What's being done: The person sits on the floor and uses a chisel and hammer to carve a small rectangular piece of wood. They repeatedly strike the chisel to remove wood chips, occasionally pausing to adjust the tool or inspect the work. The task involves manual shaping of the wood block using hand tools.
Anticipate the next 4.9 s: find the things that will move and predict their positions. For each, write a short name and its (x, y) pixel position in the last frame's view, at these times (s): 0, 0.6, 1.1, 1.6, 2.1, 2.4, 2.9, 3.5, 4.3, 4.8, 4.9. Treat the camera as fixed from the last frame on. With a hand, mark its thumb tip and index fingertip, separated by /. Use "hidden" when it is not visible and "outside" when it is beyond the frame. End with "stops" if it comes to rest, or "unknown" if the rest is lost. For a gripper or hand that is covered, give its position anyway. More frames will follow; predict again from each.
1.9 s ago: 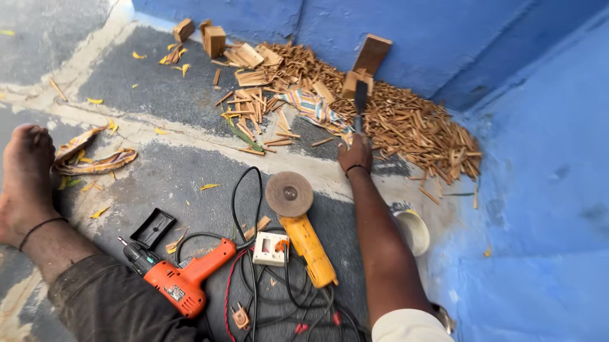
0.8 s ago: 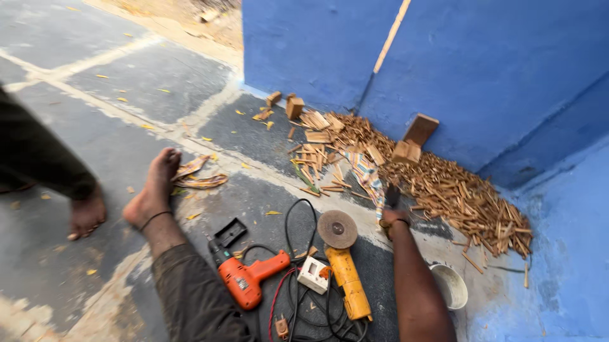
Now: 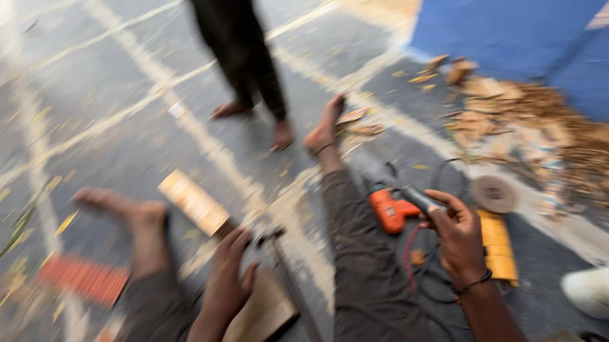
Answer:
wide chisel with dark handle: (404, 190) (213, 280) (207, 275) (199, 292) (199, 296) (199, 292) (213, 288) (214, 283) (206, 293) stops
claw hammer: (293, 285) (293, 285) (293, 285) (255, 291) (264, 276) (258, 253) (211, 233) (108, 281) (37, 265) (74, 257) (85, 254)
left hand: (256, 263)/(247, 231) (245, 309)/(240, 283) (240, 287)/(225, 263) (240, 295)/(224, 274) (240, 297)/(222, 276) (239, 293)/(223, 273) (244, 297)/(230, 279) (243, 294)/(227, 275) (243, 295)/(230, 277) stops
right hand: (432, 204)/(429, 190) (193, 295)/(179, 263) (254, 243)/(253, 231) (270, 289)/(277, 275) (273, 277)/(279, 266) (272, 245)/(268, 249) (255, 236)/(257, 234) (193, 241)/(204, 236) (141, 240)/(190, 236) (146, 257)/(183, 259) (147, 256)/(186, 259)

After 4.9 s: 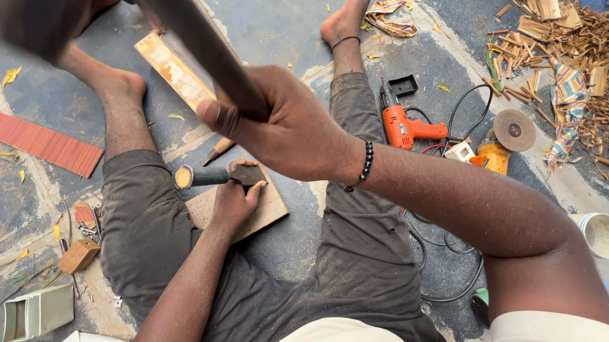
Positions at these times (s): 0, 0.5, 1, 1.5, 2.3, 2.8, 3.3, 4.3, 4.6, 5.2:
wide chisel with dark handle: (224, 176) (228, 171) (231, 166) (224, 177) (229, 175) (233, 177) (230, 179) (227, 181) (227, 181) (212, 178)
claw hammer: (209, 52) (267, 118) (272, 102) (261, 37) (204, 57) (262, 119) (245, 135) (224, 66) (202, 76) (297, 77)
right hand: (206, 116)/(243, 131) (246, 125)/(254, 112) (249, 96)/(257, 83) (208, 58)/(258, 85) (210, 98)/(249, 101) (218, 72)/(218, 54) (208, 42)/(189, 19) (217, 99)/(230, 87) (237, 93)/(244, 83) (288, 115)/(313, 124)

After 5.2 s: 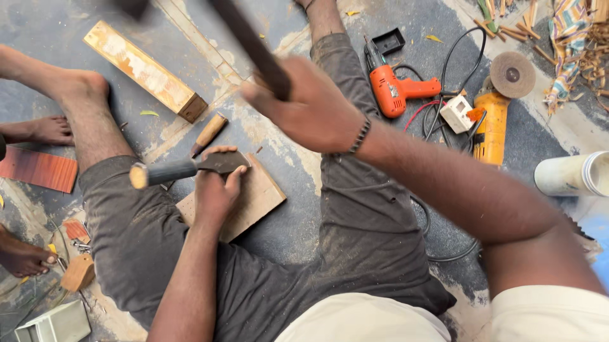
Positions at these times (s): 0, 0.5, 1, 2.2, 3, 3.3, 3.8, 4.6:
wide chisel with dark handle: (193, 167) (198, 171) (202, 171) (211, 162) (206, 169) (206, 165) (206, 167) (209, 170)
claw hammer: (249, 43) (315, 161) (308, 163) (262, 117) (209, 44) (229, 16) (184, 17) (231, 72)
left hand: (241, 168)/(231, 151) (242, 178)/(229, 158) (245, 177)/(229, 158) (254, 172)/(241, 154) (252, 174)/(241, 174) (251, 173)/(238, 173) (250, 175)/(237, 172) (253, 173)/(241, 156)
right hand: (248, 89)/(279, 95) (297, 156)/(306, 161) (289, 160)/(300, 163) (249, 101)/(245, 86) (204, 74)/(212, 61) (193, 48)/(224, 55) (179, 57)/(181, 24) (257, 68)/(245, 42)

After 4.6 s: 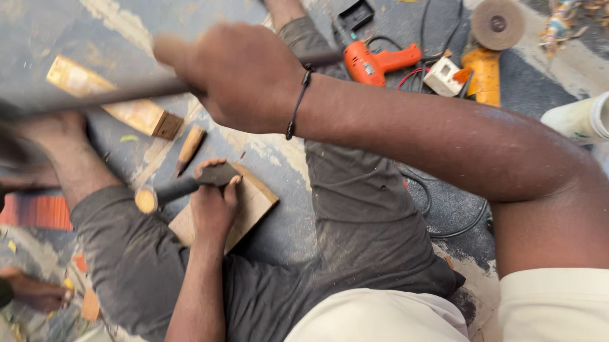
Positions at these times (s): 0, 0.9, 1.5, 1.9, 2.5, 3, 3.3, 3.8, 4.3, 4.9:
wide chisel with dark handle: (193, 183) (183, 182) (183, 148) (190, 144) (195, 148) (179, 142) (177, 143) (183, 155) (185, 165) (189, 172)
claw hammer: (162, 89) (311, 160) (303, 157) (302, 165) (287, 179) (271, 195) (271, 195) (271, 195) (285, 183) (272, 133)
left hand: (238, 178)/(222, 163) (232, 182)/(220, 165) (227, 178)/(223, 159) (222, 177)/(223, 158) (224, 178)/(225, 160) (215, 169)/(211, 150) (216, 167)/(209, 151) (225, 174)/(208, 154) (237, 180)/(209, 158) (236, 178)/(210, 159)
right hand: (193, 78)/(170, 54) (291, 154)/(300, 157) (283, 158)/(293, 158) (285, 163)/(290, 162) (289, 186)/(279, 163) (209, 2)/outside outside (256, 50)/(256, 43) (283, 192)/(285, 161) (270, 142)/(264, 139)

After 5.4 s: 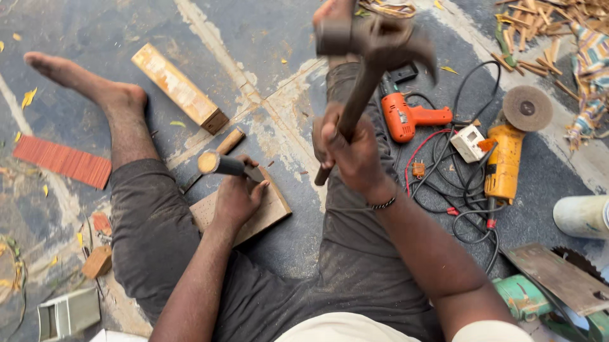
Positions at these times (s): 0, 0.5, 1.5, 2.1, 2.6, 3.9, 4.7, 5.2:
wide chisel with dark handle: (238, 168) (229, 174) (233, 174) (232, 172) (234, 173) (231, 172) (217, 170) (240, 169)
claw hammer: (357, 103) (278, 96) (219, 115) (294, 132) (289, 133) (257, 146) (331, 183) (320, 184)
left hand: (265, 185)/(251, 164) (267, 186)/(252, 166) (271, 186)/(251, 162) (272, 184)/(258, 166) (273, 185)/(260, 166) (267, 185)/(253, 163) (259, 177)/(239, 159) (256, 176)/(247, 157)
right hand: (329, 133)/(330, 142) (282, 144)/(308, 137) (254, 153)/(272, 135) (258, 145)/(264, 127) (268, 132)/(267, 123) (280, 150)/(285, 138) (314, 180)/(317, 187) (311, 183)/(312, 169)

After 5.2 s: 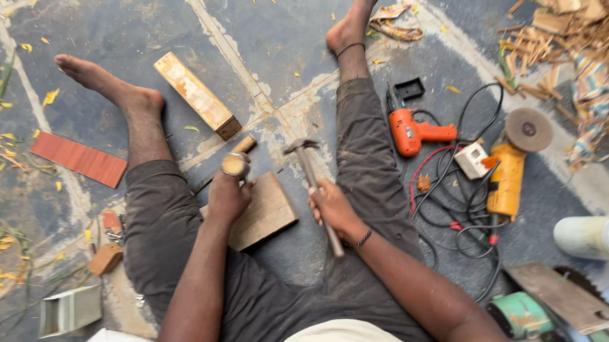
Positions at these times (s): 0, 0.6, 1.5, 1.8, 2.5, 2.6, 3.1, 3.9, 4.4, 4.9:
wide chisel with dark handle: (238, 174) (233, 178) (247, 194) (244, 191) (227, 190) (221, 190) (241, 193) (237, 198) (235, 198) (239, 194)
claw hammer: (316, 193) (310, 154) (312, 163) (309, 165) (299, 183) (298, 180) (349, 150) (325, 153) (322, 154) (311, 147)
left hand: (252, 182)/(246, 163) (270, 201)/(253, 178) (287, 208)/(273, 186) (290, 213)/(277, 187) (275, 202)/(256, 180) (269, 197)/(247, 178) (279, 203)/(258, 183) (274, 203)/(255, 187) stops
right hand: (308, 192)/(308, 179) (320, 185)/(317, 187) (305, 187)/(311, 187) (303, 187)/(310, 189) (299, 221)/(303, 203) (298, 215)/(303, 202) (324, 173)/(328, 175) (311, 181)/(316, 183) (310, 183)/(314, 185) (305, 186)/(311, 191)

